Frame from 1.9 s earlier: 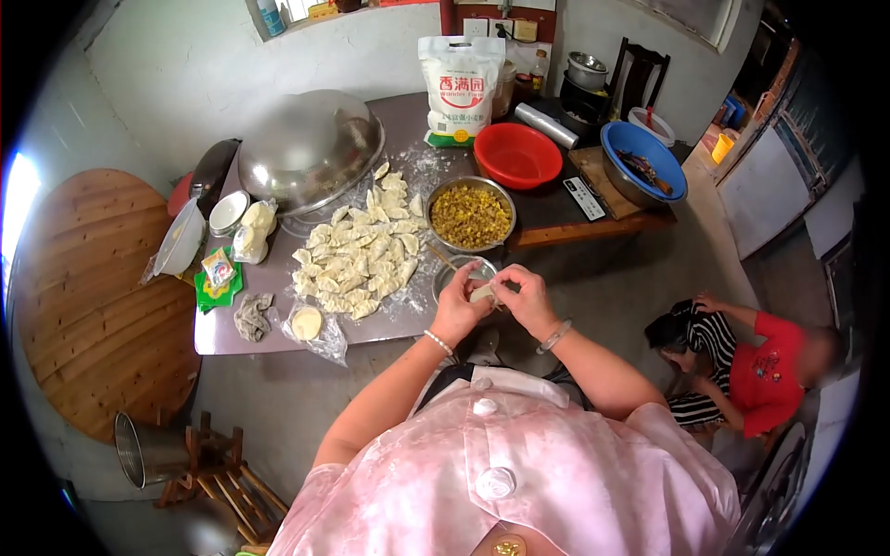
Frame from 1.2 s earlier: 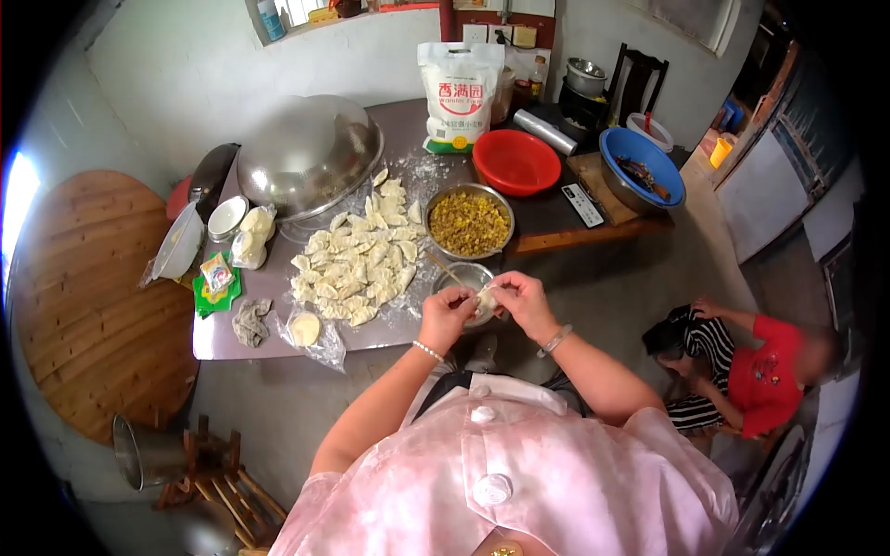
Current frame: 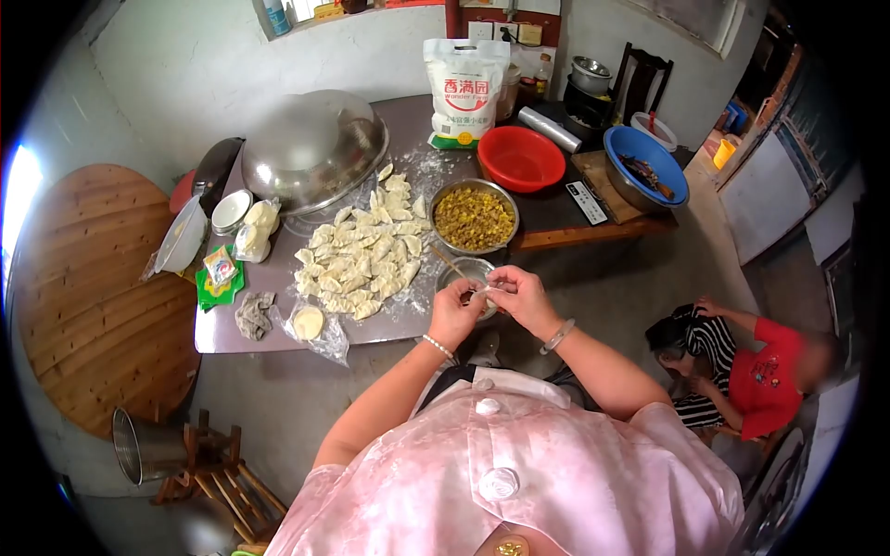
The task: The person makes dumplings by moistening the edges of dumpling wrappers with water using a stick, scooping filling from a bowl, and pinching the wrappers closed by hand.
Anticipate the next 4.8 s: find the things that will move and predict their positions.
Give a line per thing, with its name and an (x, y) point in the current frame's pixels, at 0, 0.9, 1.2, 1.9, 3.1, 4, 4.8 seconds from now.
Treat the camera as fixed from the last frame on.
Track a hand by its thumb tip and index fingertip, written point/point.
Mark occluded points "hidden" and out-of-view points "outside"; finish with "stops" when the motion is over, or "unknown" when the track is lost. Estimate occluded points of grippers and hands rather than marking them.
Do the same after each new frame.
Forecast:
folded white dumpling: (481, 296) (485, 291) (486, 294) (491, 292) (490, 275) (462, 305) (398, 318)
left hand: (484, 295)/(483, 292) (479, 293)/(477, 290) (481, 292)/(479, 289) (486, 291)/(486, 289) (504, 300)/(505, 301) (457, 307)/(459, 305) (391, 313)/(400, 314)
right hand: (490, 293)/(492, 289) (492, 288)/(490, 281) (490, 290)/(490, 287) (494, 285)/(495, 283) (494, 280)/(489, 266) (483, 301)/(481, 288) (501, 300)/(497, 297)

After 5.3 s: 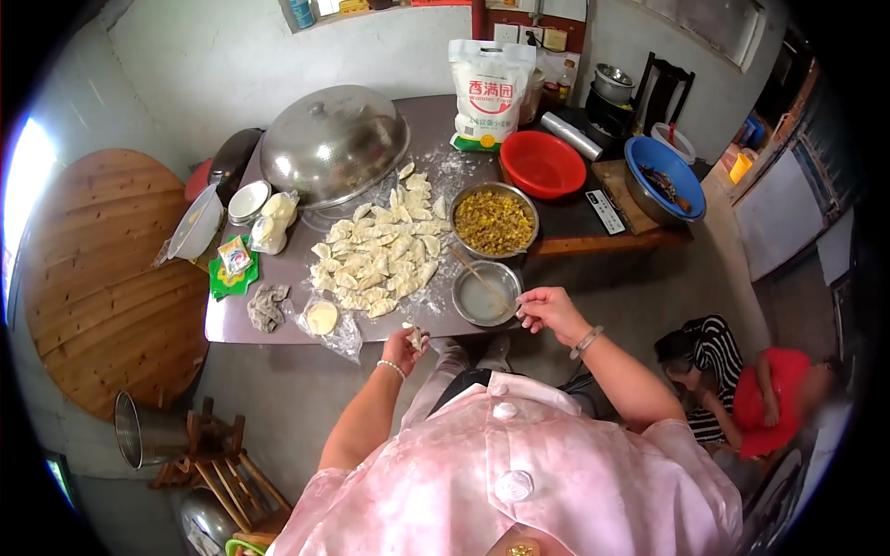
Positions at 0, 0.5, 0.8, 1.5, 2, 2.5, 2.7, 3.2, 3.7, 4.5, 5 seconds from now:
folded white dumpling: (414, 335) (411, 330) (414, 330) (416, 312) (414, 313) (405, 306) (400, 265) (389, 165) stops
left hand: (410, 327)/(419, 329) (406, 326)/(416, 327) (409, 325)/(419, 327) (392, 301)/(418, 304) (405, 314)/(417, 310) (391, 295)/(399, 294) (366, 229)/(378, 235) (396, 320)/(403, 319) (393, 324)/(400, 324) (332, 316)/(327, 312) (330, 320)/(326, 315)
right hand: (524, 305)/(519, 303) (521, 302)/(516, 300) (523, 303)/(518, 301) (596, 260)/(578, 271) (587, 266)/(572, 276) (576, 276)/(563, 284) (581, 272)/(569, 281) (614, 283)/(603, 292) (601, 286)/(591, 294) (586, 302)/(584, 303) (588, 304)/(586, 305)

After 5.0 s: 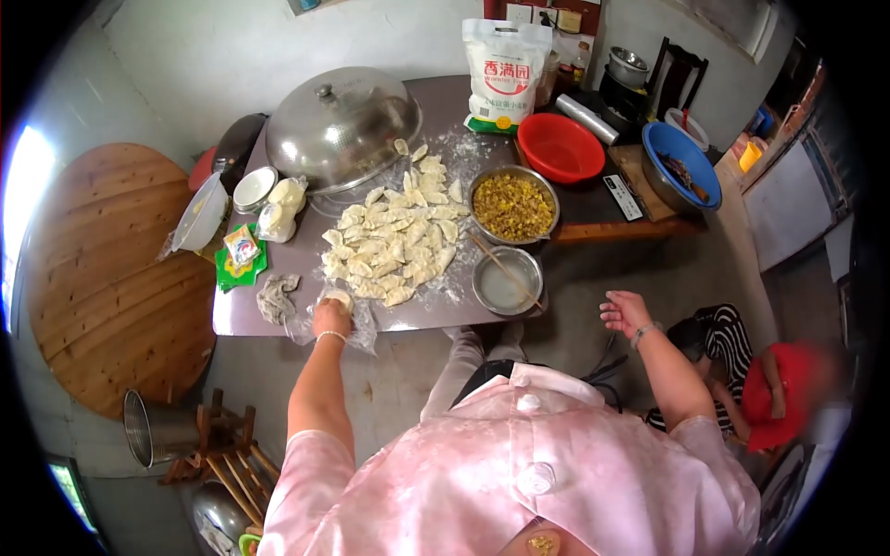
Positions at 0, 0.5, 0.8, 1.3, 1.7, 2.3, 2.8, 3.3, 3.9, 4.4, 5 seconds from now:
round dumpling wrapper: (337, 299) (338, 304) (358, 286) (493, 295) (515, 299) (479, 320) (477, 317) (479, 314) (503, 291) (512, 291) (506, 286)
thin wooden stick: (508, 271) (508, 271) (508, 271) (508, 271) (508, 271) (520, 273) (509, 260) (537, 283) (551, 291) (549, 294) (534, 300)
left hand: (344, 310)/(340, 306) (331, 302)/(329, 301) (345, 279)/(350, 279) (471, 279)/(476, 281) (468, 273)/(492, 284) (459, 302)/(477, 294) (453, 303)/(471, 295) (448, 296)/(476, 293) (460, 269)/(497, 267) (467, 267)/(509, 263) (458, 263)/(504, 258)
right hand: (611, 293)/(608, 293) (605, 282)/(602, 283) (568, 264)/(563, 265) (505, 280)/(504, 279) (505, 287)/(509, 285) (542, 286)/(538, 283) (515, 288)/(514, 282) (558, 295)/(546, 291) (573, 311)/(562, 300) (565, 319)/(556, 306) (562, 315)/(554, 304)

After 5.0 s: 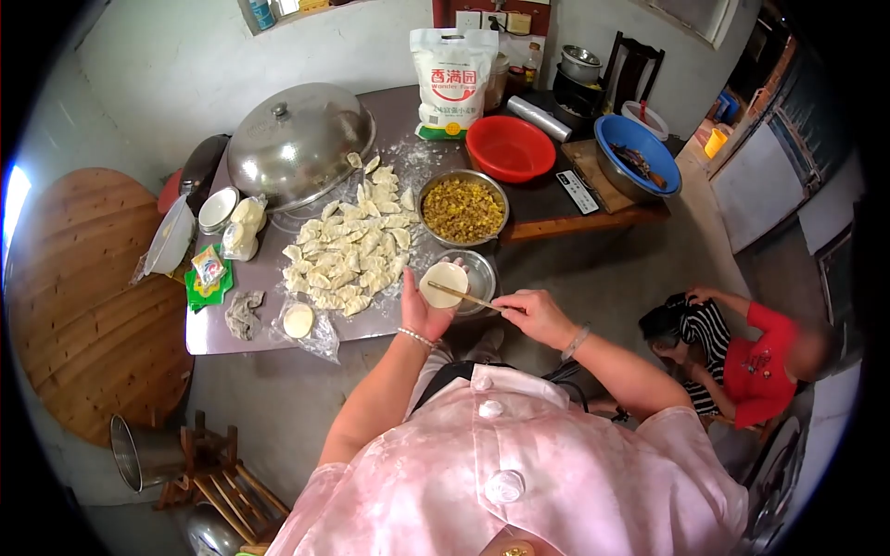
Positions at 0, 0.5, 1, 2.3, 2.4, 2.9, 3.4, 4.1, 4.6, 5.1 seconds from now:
round dumpling wrapper: (444, 285) (421, 285) (434, 276) (419, 282) (415, 283) (417, 277) (434, 273) (440, 274) (434, 271) (409, 284)
thin wooden stick: (466, 296) (485, 285) (484, 281) (477, 271) (481, 278) (485, 277) (459, 293) (453, 281) (457, 293) (482, 268)
left hand: (404, 268)/(449, 259) (381, 270)/(426, 261) (393, 260)/(437, 251) (381, 266)/(421, 254) (375, 269)/(417, 255) (375, 267)/(415, 251) (390, 261)/(435, 243) (393, 258)/(440, 244) (388, 256)/(435, 240) (364, 274)/(409, 257)
right hand: (508, 311)/(499, 300) (511, 291)/(506, 290) (522, 295)/(513, 291) (518, 283)/(513, 278) (512, 285)/(508, 283) (516, 291)/(509, 285) (508, 305)/(496, 295) (501, 295)/(490, 286) (506, 305)/(495, 296) (507, 281)/(501, 273)

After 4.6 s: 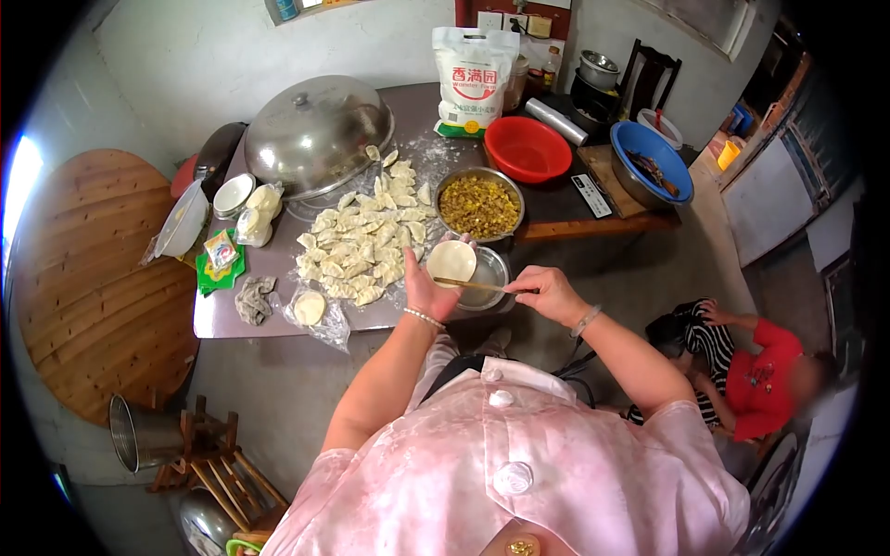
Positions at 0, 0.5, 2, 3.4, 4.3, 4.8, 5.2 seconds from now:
round dumpling wrapper: (451, 263) (425, 275) (427, 280) (433, 281) (450, 256) stops
thin wooden stick: (473, 285) (497, 263) (487, 285) stops
metal spoon: hidden (496, 236) (495, 220) (494, 227) (474, 246) stops
left hand: (406, 246)/(453, 233) (381, 263)/(426, 249) (384, 266)/(429, 254) (391, 266)/(436, 256) (414, 242)/(449, 232) stops
right hand: (520, 300)/(509, 290) (521, 277)/(516, 268) (508, 212)/(509, 218) (519, 225)/(516, 227) (505, 245)/(499, 246) (508, 252)/(503, 248) (506, 261)/(502, 254)

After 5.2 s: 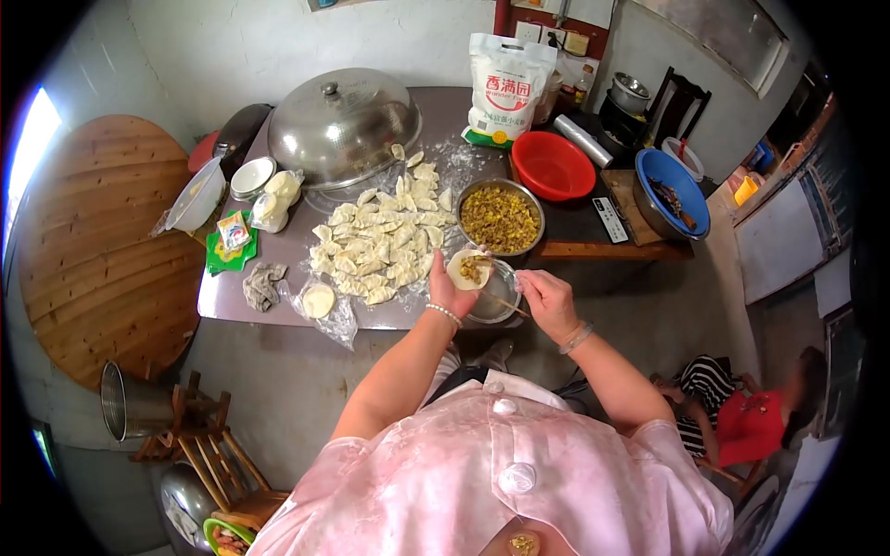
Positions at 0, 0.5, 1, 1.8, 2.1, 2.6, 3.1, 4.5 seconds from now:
round dumpling wrapper: (469, 270) (469, 269) (454, 270) (477, 273) (492, 284) (504, 298) (507, 304) (522, 314)
metal spoon: (496, 265) (495, 265) (525, 239) (518, 256) stops
left hand: (435, 249)/(471, 243) (434, 250)/(472, 243) (421, 250)/(459, 242) (442, 249)/(483, 244) (460, 255)/(502, 255) (477, 262)/(520, 272) (493, 273)/(523, 281) (522, 326)/(540, 313)
right hand: (526, 280)/(522, 273) (525, 287)/(521, 279) (549, 239)/(542, 240) (534, 276)/(533, 268) (533, 300)/(531, 292) (544, 304)/(537, 297) (536, 313)/(537, 307) (535, 308)/(537, 304)

